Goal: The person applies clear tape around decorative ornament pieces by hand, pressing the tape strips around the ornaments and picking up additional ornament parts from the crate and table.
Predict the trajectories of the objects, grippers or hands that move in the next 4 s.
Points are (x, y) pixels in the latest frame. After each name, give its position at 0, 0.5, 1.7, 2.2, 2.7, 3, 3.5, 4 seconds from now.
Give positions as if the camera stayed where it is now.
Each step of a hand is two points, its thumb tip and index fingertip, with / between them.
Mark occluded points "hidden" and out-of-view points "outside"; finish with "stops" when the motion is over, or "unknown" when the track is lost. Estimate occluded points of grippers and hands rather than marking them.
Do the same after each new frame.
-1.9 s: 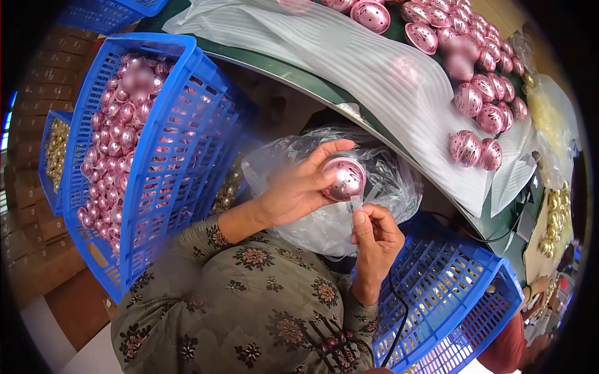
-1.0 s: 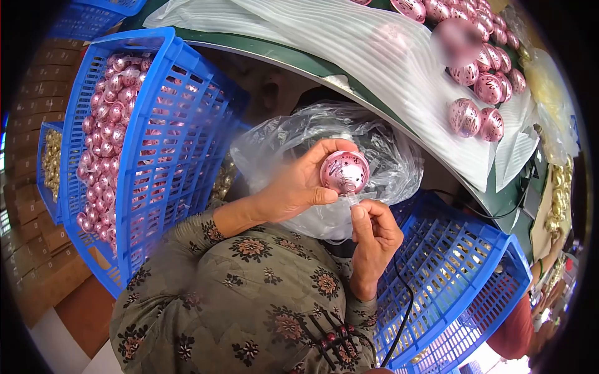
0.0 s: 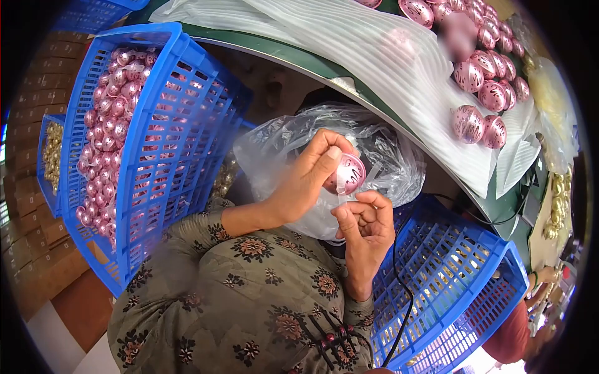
pink ball ornament: (344, 173) (331, 110) (312, 186) (321, 182) (318, 183) (318, 181) (329, 181) (342, 181)
translucent tape strip: (344, 194) (330, 160) (325, 165) (342, 169) (340, 159) (342, 144) (349, 155) (352, 170)
left hand: (339, 156)/(346, 151) (323, 116)/(326, 106) (322, 148)/(324, 150) (332, 152)/(335, 152) (333, 155)/(337, 149) (334, 157)/(337, 140) (342, 169)/(345, 140) (352, 180)/(369, 148)
right hand: (340, 210)/(357, 193) (330, 199)/(347, 182) (340, 198)/(341, 180) (345, 185)/(347, 176) (333, 176)/(332, 176) (334, 167)/(333, 169) (352, 168)/(357, 152) (354, 171)/(358, 167)

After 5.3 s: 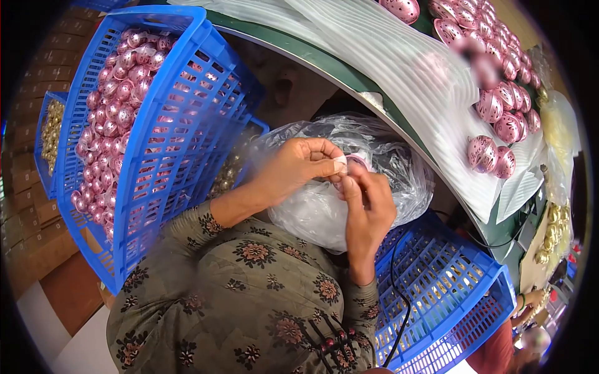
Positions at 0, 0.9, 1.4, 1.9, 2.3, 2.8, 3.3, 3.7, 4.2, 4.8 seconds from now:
pink ball ornament: (353, 170) (344, 174) (342, 171) (344, 187) (184, 165) hidden hidden hidden hidden hidden
pink ball ornament: hidden hidden hidden hidden hidden hidden outside outside outside (364, 43)
translucent tape strip: (340, 165) (334, 174) (327, 157) (330, 175) (123, 133) hidden hidden hidden hidden hidden
translucent tape strip: hidden hidden hidden hidden hidden hidden (359, 166) (356, 168) (372, 156) (389, 182)
left hand: (341, 165)/(344, 162) (333, 171)/(335, 162) (318, 145)/(323, 150) (311, 157)/(316, 160) (80, 161)/(82, 139) (164, 94)/(152, 72) (241, 124)/(247, 106) (345, 164)/(349, 142) (367, 117)/(378, 93) (390, 72)/(361, 12)
right hand: (347, 178)/(353, 162) (339, 174)/(342, 174) (336, 176)/(346, 174) (350, 189)/(356, 187) (389, 202)/(396, 193) (309, 184)/(311, 177) (353, 178)/(359, 174) (370, 175)/(381, 173) (373, 171)/(375, 159) (391, 187)/(393, 178)

